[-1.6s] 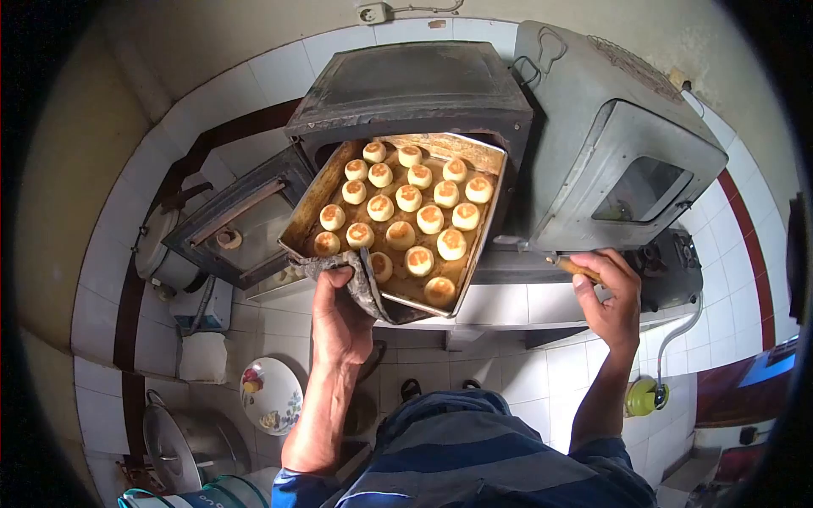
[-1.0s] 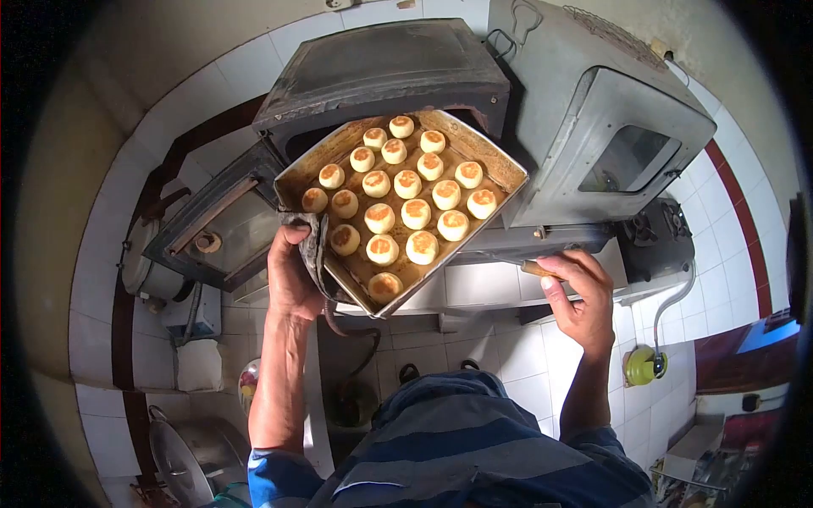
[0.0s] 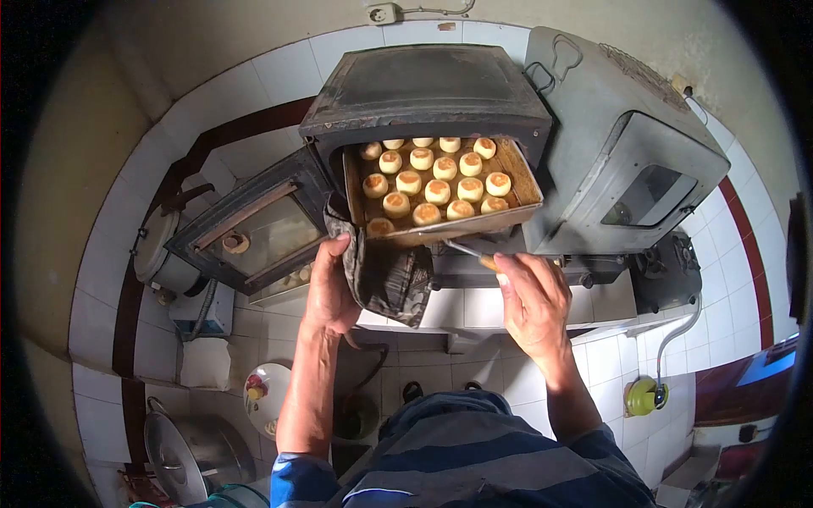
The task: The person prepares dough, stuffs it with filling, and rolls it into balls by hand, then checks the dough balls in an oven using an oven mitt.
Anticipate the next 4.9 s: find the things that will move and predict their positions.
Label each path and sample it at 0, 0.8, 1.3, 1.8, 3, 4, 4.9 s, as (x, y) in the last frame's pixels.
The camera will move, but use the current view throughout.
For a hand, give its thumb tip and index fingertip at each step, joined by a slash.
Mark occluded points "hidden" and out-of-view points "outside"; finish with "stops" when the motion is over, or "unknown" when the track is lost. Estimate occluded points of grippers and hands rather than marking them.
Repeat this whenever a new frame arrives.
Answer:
metal baking tray of pastries: (438, 190) (428, 155) (430, 153) (430, 153) (430, 153) (430, 153) hidden
dark checked oven cloth: (385, 277) (435, 317) (508, 341) (546, 312) stops
small spatula with wooden handle: (478, 255) (477, 183) (592, 286) (563, 323) (549, 305) stops
dark oven door with glass window: (254, 229) (254, 229) (254, 229) (254, 229) (262, 228) (411, 234) (432, 189)
left hand: (342, 234)/(378, 227) (411, 322)/(428, 305) (486, 337)/(501, 327) (524, 311)/(538, 307) (177, 260)/(205, 248) (478, 299)/(463, 306) (494, 275)/(485, 289)
right hand: (505, 281)/(501, 256) (503, 214)/(502, 193) (609, 312)/(610, 301) (579, 340)/(583, 330) (510, 333)/(506, 326) (535, 343)/(532, 338) (546, 353)/(544, 346)

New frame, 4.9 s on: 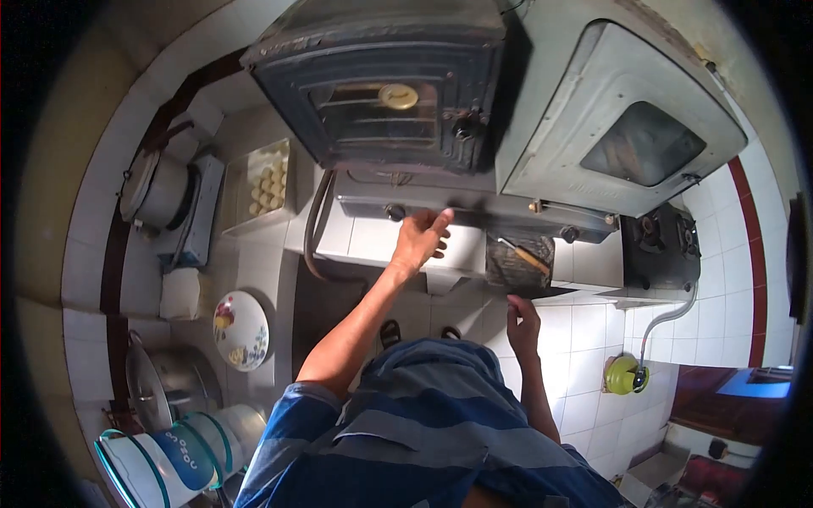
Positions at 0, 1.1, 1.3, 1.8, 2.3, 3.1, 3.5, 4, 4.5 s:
pale piece of dough: (238, 357) (238, 357) (238, 357) (238, 357) (238, 358) (219, 345) (225, 346) (227, 356) (222, 365)
left hand: (450, 209)/(443, 224) (386, 259)/(388, 269) (346, 298)/(351, 302) (245, 351)/(249, 351) (243, 359)/(231, 354) (221, 351)/(224, 346) (221, 351)/(222, 345) (227, 350)/(233, 342) (228, 362)/(228, 356)
right hand: (512, 306)/(510, 298) (466, 303)/(461, 299) (434, 301)/(427, 297) (274, 316)/(269, 314) (248, 342)/(244, 340) (215, 349)/(206, 342) (228, 345)/(224, 340) (233, 349)/(227, 349) (245, 312)/(242, 311)

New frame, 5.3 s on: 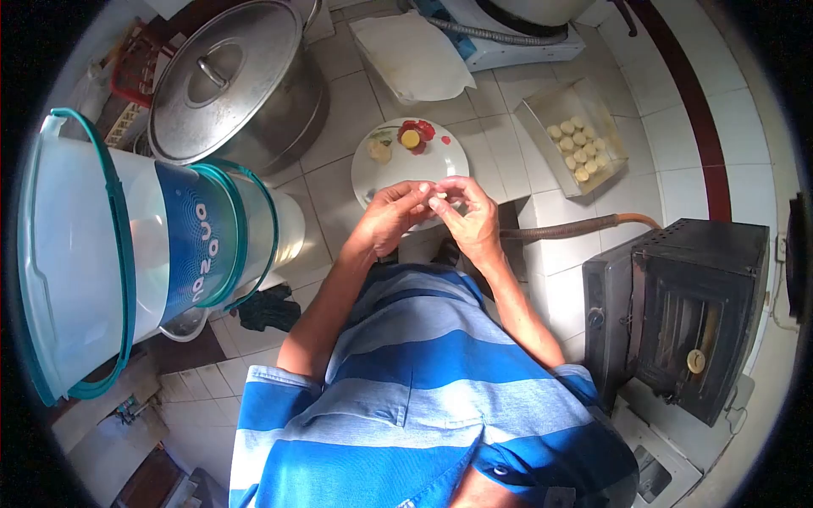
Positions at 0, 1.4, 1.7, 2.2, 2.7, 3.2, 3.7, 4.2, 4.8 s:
pale piece of dough: (434, 194) (406, 213) (402, 206) (412, 205) (412, 204) (402, 202) (400, 198) (414, 201) (405, 207)
left hand: (427, 189)/(434, 190) (408, 216)/(411, 207) (405, 210)/(409, 201) (407, 205)/(406, 199) (411, 206)/(417, 193) (404, 204)/(408, 200) (391, 197)/(397, 188) (411, 203)/(411, 190) (411, 210)/(413, 204)
right hand: (433, 202)/(442, 183) (427, 215)/(420, 209) (440, 168)/(437, 159) (414, 217)/(410, 191) (419, 212)/(411, 200) (449, 168)/(445, 160) (417, 200)/(415, 173) (423, 206)/(418, 195) (448, 186)/(447, 179)

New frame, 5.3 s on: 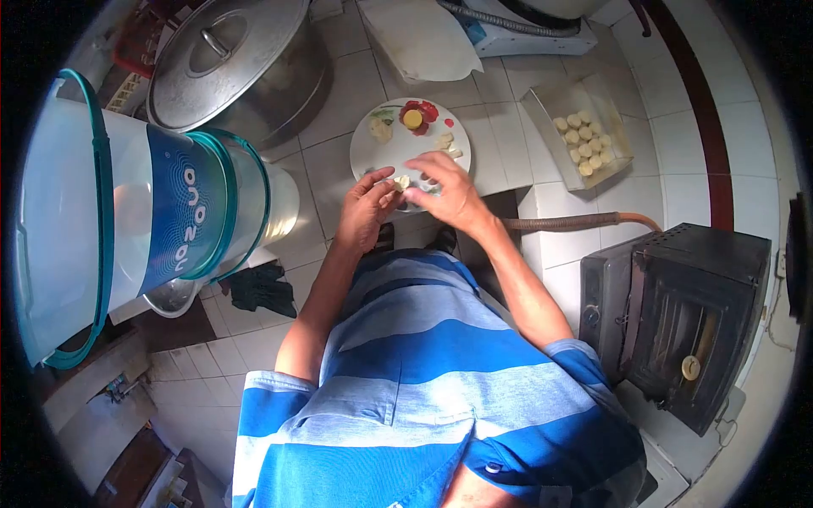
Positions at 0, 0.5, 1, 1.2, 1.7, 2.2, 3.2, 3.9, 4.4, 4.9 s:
pale piece of dough: (401, 183) (411, 169) stops
left hand: (389, 181)/(392, 170) (409, 198)/(402, 170) (413, 198)/(408, 168) (411, 194)/(405, 165) (408, 182)/(402, 150) (408, 195)/(405, 166) (412, 202)/(408, 171) (410, 189)/(408, 160) (402, 180)/(398, 146) (408, 191)/(404, 160)
right hand: (413, 187)/(412, 162) (418, 173)/(415, 156) (429, 190)/(416, 165) (427, 188)/(416, 163) (426, 189)/(414, 163) (428, 183)/(414, 158) (423, 195)/(419, 170) (422, 185)/(416, 159) (418, 188)/(412, 161) (423, 183)/(419, 157)

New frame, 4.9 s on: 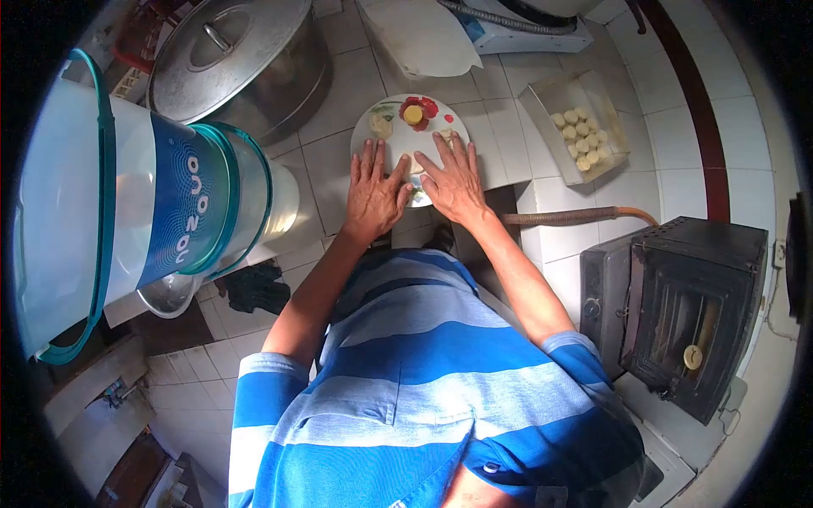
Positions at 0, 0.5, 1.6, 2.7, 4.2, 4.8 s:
left hand: (409, 186)/(406, 155) (402, 186)/(396, 155) (419, 193)/(417, 165) (423, 194)/(419, 165) (404, 189)/(393, 157) (393, 182)/(383, 150)
right hand: (425, 177)/(420, 152) (413, 189)/(410, 166) (428, 175)/(424, 158) (429, 175)/(424, 156) (419, 129)/(419, 104) (421, 129)/(424, 106)

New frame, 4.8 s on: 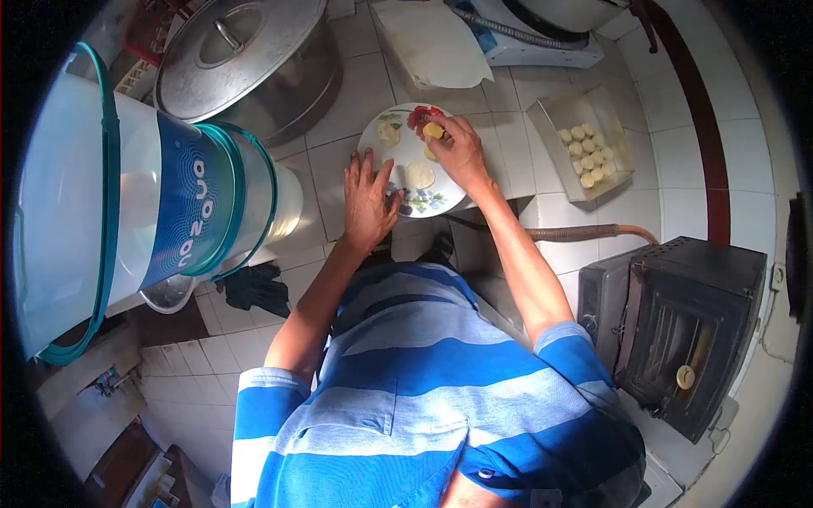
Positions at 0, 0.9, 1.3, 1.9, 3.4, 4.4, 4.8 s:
yellow disc of filling: (433, 131) (419, 175) stops
yellow disc of filling: (431, 152) (432, 152) (429, 132) stops
left hand: (397, 192)/(390, 160) (391, 195)/(381, 166) (389, 194)/(381, 165) (395, 188)/(388, 158) (406, 172)/(398, 163) (408, 170)/(405, 163) (414, 186)/(414, 166)
right hand: (429, 140)/(433, 117) (438, 161)/(432, 134) (432, 143)/(424, 117) (424, 180)/(422, 161) (415, 162)/(409, 157) (416, 164)/(417, 158) (430, 179)/(425, 167)

